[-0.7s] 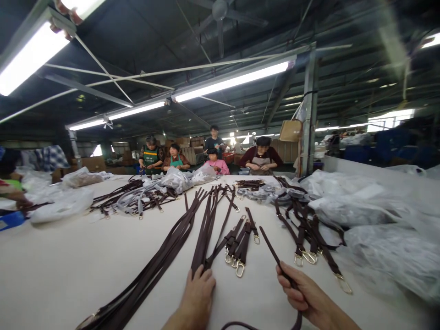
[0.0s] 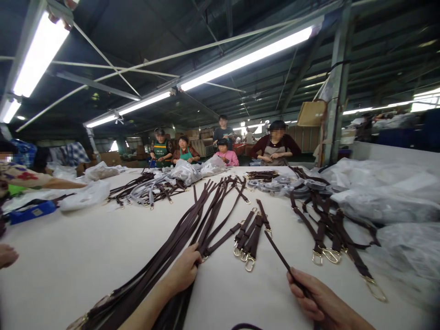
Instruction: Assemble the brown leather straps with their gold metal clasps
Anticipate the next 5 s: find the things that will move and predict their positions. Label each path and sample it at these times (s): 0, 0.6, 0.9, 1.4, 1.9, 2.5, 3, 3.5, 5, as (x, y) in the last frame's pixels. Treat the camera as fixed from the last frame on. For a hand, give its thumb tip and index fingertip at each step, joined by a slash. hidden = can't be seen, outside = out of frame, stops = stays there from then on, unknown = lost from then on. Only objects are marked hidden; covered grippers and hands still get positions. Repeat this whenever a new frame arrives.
long brown leather strap: (302, 290) (310, 308) (296, 321) (266, 312) (267, 312) (268, 320) (258, 309) (248, 300) (248, 307)
short brown strap with gold buckle: (221, 241) (228, 244) (223, 252) (224, 264) (223, 267) (204, 279) (215, 299) (221, 316) outside
bunch of long brown straps: (195, 255) (189, 264) stops
left hand: (191, 266)/(202, 265) (226, 264)/(223, 261) (229, 260)/(227, 266) (237, 269)/(237, 275) (224, 264)/(230, 264) (246, 303)/(253, 277) (200, 252)/(213, 245) (235, 285)/(242, 276) (249, 311)/(251, 314)
right hand: (289, 268)/(287, 280) (288, 269)/(289, 282) (272, 265)/(273, 280) (246, 280)/(246, 297) (245, 285)/(252, 301) (245, 286)/(252, 299) unknown

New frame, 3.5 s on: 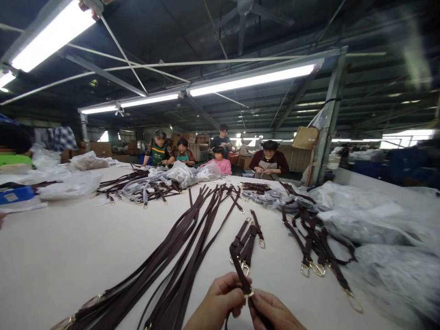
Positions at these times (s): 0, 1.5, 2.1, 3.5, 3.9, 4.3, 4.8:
long brown leather strap: (253, 303) (250, 310) (245, 307) hidden (230, 297) outside (222, 328)
short brown strap with gold buckle: (228, 316) outside outside hidden hidden outside outside
left hand: (244, 287)/(247, 280) (252, 314)/(252, 318) (249, 304)/(252, 310) unknown
right hand: (249, 291)/(247, 311) (257, 287)/(252, 294) (258, 282)/(254, 281) unknown

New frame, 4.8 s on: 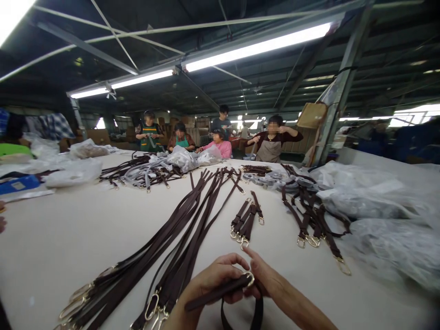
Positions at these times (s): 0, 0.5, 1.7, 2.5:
long brown leather strap: (223, 291) (276, 292) (263, 272) (255, 278)
short brown strap with gold buckle: (227, 316) (225, 293) (236, 304) (238, 287)
left hand: (243, 279)/(247, 269) (235, 268)/(242, 258) (251, 277)/(255, 270) (255, 288)/(255, 274)
right hand: (251, 256)/(240, 250) (259, 255)/(253, 253) (263, 261)/(278, 273) (261, 253)/(245, 262)

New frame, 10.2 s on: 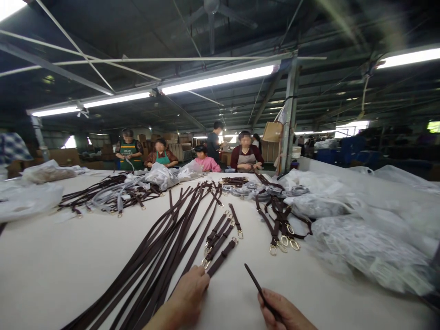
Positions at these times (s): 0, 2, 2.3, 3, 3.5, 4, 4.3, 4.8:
long brown leather strap: (267, 301) hidden (176, 293) (175, 298) (177, 316) (170, 313) (167, 314) (165, 315)
short brown strap with gold buckle: (220, 260) (141, 277) (169, 293) outside outside outside outside outside
left hand: (200, 295)/(207, 296) (138, 277)/(150, 252) (163, 291)/(182, 276) (177, 304)/(184, 300) (176, 314)/(185, 308) (172, 318)/(173, 319) (167, 321)/(173, 316) (163, 322)/(170, 313)

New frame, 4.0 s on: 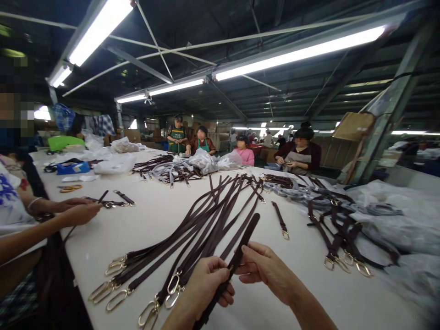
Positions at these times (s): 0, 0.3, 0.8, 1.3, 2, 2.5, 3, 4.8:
long brown leather strap: (231, 268) (227, 268) (225, 268) (224, 265) (216, 274) (225, 260) (223, 260) outside
short brown strap with gold buckle: (213, 301) (208, 304) (206, 305) (206, 303) (207, 295) (208, 303) (205, 309) hidden
left hand: (233, 272)/(231, 274) (229, 272)/(230, 271) (224, 272)/(226, 268) (223, 270)/(224, 267) (214, 257)/(215, 256) (224, 262)/(224, 266) (221, 261)/(223, 262) (229, 279)/(226, 272)
right hand: (241, 241)/(234, 251) (237, 243)/(232, 249) (235, 244)/(230, 248) (232, 247)/(227, 250) (218, 280)/(209, 263) (231, 247)/(229, 253) (230, 249)/(228, 254) outside/(190, 311)

